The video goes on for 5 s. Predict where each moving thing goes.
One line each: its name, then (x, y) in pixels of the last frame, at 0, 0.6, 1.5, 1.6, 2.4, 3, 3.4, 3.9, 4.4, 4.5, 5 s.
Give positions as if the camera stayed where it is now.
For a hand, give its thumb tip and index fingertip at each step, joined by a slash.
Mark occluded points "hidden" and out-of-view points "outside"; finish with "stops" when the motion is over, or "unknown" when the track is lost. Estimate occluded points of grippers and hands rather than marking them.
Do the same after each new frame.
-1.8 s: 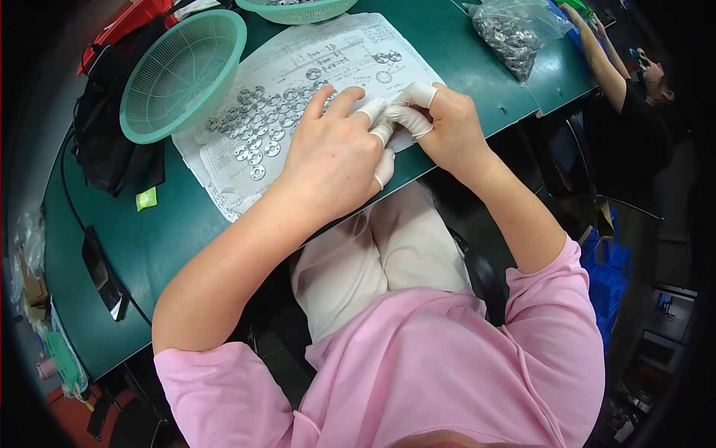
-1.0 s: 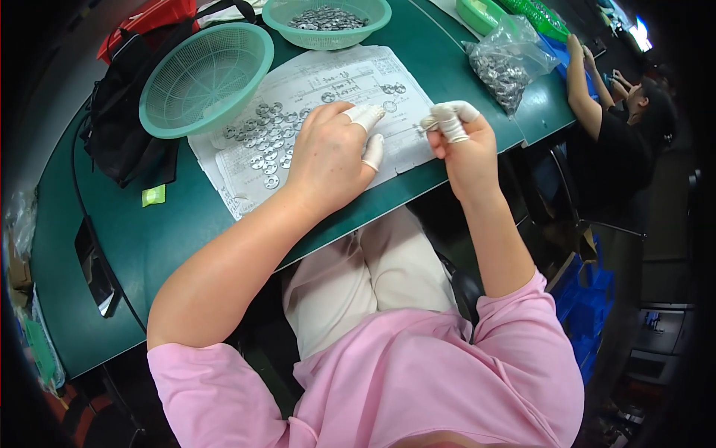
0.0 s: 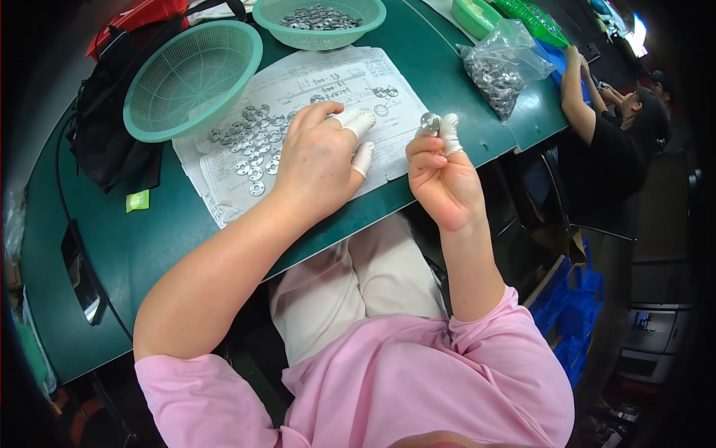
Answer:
small round metal disc: (430, 121) (390, 144) hidden hidden hidden hidden hidden (424, 136) (407, 133) (407, 135) (397, 139)
short metal pin tool: (436, 124) hidden hidden hidden hidden hidden hidden (432, 135) (419, 135) (419, 137) (411, 139)
left hand: (364, 147)/(368, 123) (362, 146)/(367, 126) (374, 165)/(384, 146) (373, 166)/(382, 148) (376, 165)/(382, 148) (375, 164)/(380, 148) (374, 161)/(377, 146) (360, 141)/(366, 118) (361, 145)/(368, 123) stops
right hand: (454, 117)/(434, 118) (402, 129)/(404, 130) (391, 136)/(402, 131) (390, 136)/(399, 133) (390, 134)/(401, 133) (389, 137)/(399, 133) (389, 131)/(398, 129) (448, 118)/(432, 129) (441, 128)/(420, 130) stops

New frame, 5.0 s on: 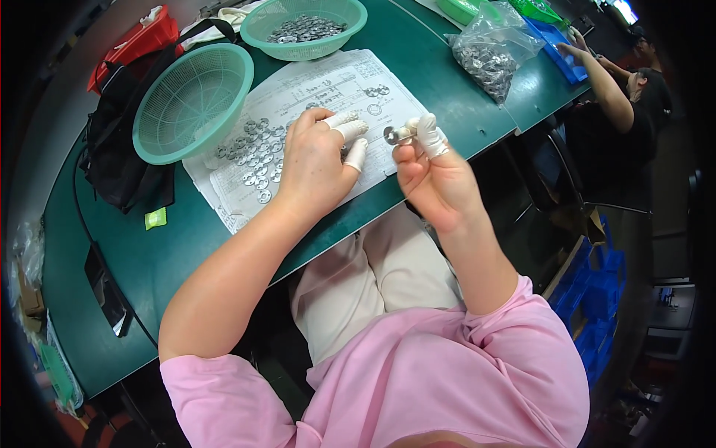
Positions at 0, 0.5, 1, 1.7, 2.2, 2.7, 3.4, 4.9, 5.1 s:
small round metal disc: (390, 136) hidden hidden hidden hidden (417, 126) (412, 133) hidden hidden
short metal pin tool: (404, 133) hidden hidden hidden hidden (428, 124) (419, 135) hidden hidden
left hand: (359, 145)/(363, 128) (371, 161)/(382, 147) (373, 171)/(384, 160) (375, 172)/(379, 168) (374, 170)/(377, 166) (365, 144)/(373, 124) (365, 143)/(371, 128) (375, 173)/(374, 163) (375, 171)/(375, 160)
right hand: (430, 117)/(413, 123) (388, 136)/(392, 130) (389, 143)/(398, 136) (387, 144)/(396, 141) (386, 142)/(394, 138) (433, 110)/(424, 119) (434, 119)/(418, 127) (385, 129)/(392, 129) (382, 128)/(389, 126)

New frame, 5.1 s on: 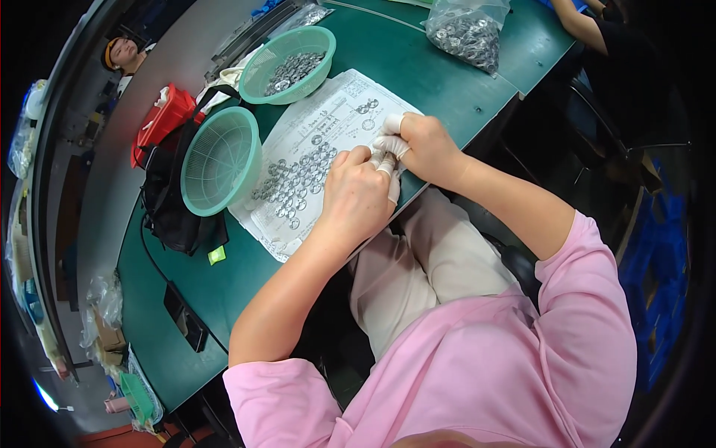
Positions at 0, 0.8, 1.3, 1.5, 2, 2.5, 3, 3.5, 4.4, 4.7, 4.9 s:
left hand: (384, 179)/(382, 169) (385, 180)/(384, 167) (386, 176)/(383, 173) (390, 174)/(384, 171) (391, 171)/(385, 168) (388, 166)/(382, 164) (387, 169)/(382, 165) (382, 165)/(381, 156) outside outside (319, 66)/(316, 58)
right hand: (380, 139)/(387, 135) (375, 147)/(378, 138) (376, 147)/(378, 140) (377, 144)/(378, 137) (375, 139)/(377, 134) (369, 139)/(371, 134) (365, 142)/(367, 135) (370, 115)/(376, 116) (363, 129)/(368, 131) (367, 127)/(374, 125) (373, 120)/(377, 116)

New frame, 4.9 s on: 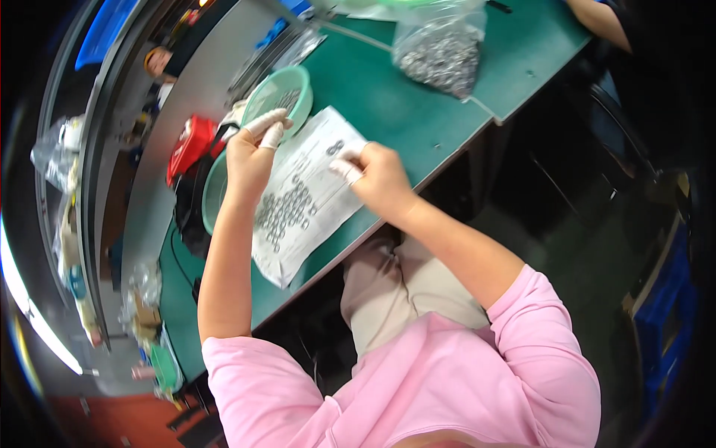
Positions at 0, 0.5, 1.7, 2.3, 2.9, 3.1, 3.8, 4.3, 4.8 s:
left hand: (282, 123)/(285, 112) (314, 195)/(307, 176) (342, 202)/(346, 191) (340, 203)/(345, 188) (341, 204)/(345, 191) (343, 207)/(346, 195) (345, 209)/(345, 198) (337, 204)/(340, 189) (330, 202)/(334, 184)
right hand: (332, 168)/(341, 161) (343, 165)/(348, 159) (347, 176)/(354, 173) (347, 178)/(353, 171) (345, 180)/(351, 176) (346, 181)/(352, 175) (344, 183)/(352, 177) (342, 183)/(350, 178) (345, 189)/(353, 183)

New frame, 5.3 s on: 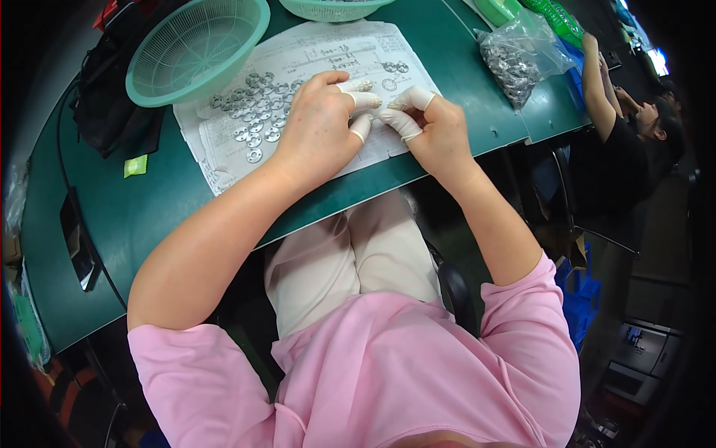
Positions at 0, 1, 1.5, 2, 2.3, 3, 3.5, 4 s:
right hand: (384, 113)/(395, 111) (395, 109)/(400, 105) (385, 109)/(392, 108) (376, 113)/(387, 108) (381, 112)/(390, 109) (408, 88)/(410, 92) (396, 106)/(403, 105) (389, 111)/(398, 108)

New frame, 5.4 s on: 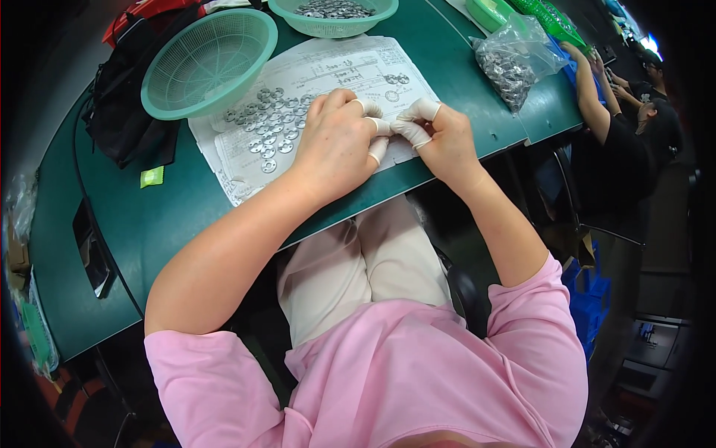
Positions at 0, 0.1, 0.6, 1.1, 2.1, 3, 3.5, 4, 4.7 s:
left hand: (377, 139)/(386, 131) (376, 138)/(385, 130) (377, 140)/(387, 131) (382, 144)/(387, 134) (374, 122)/(379, 111) (372, 115)/(379, 101) (382, 134)/(387, 123) (389, 146)/(388, 138) (389, 155)/(380, 154)
right hand: (395, 121)/(403, 118) (395, 122)/(403, 119) (397, 120)/(407, 118) (394, 123)/(404, 121) (418, 100)/(416, 106) (450, 94)/(430, 103) (397, 125)/(403, 119) (399, 123)/(404, 113) (397, 121)/(405, 119)

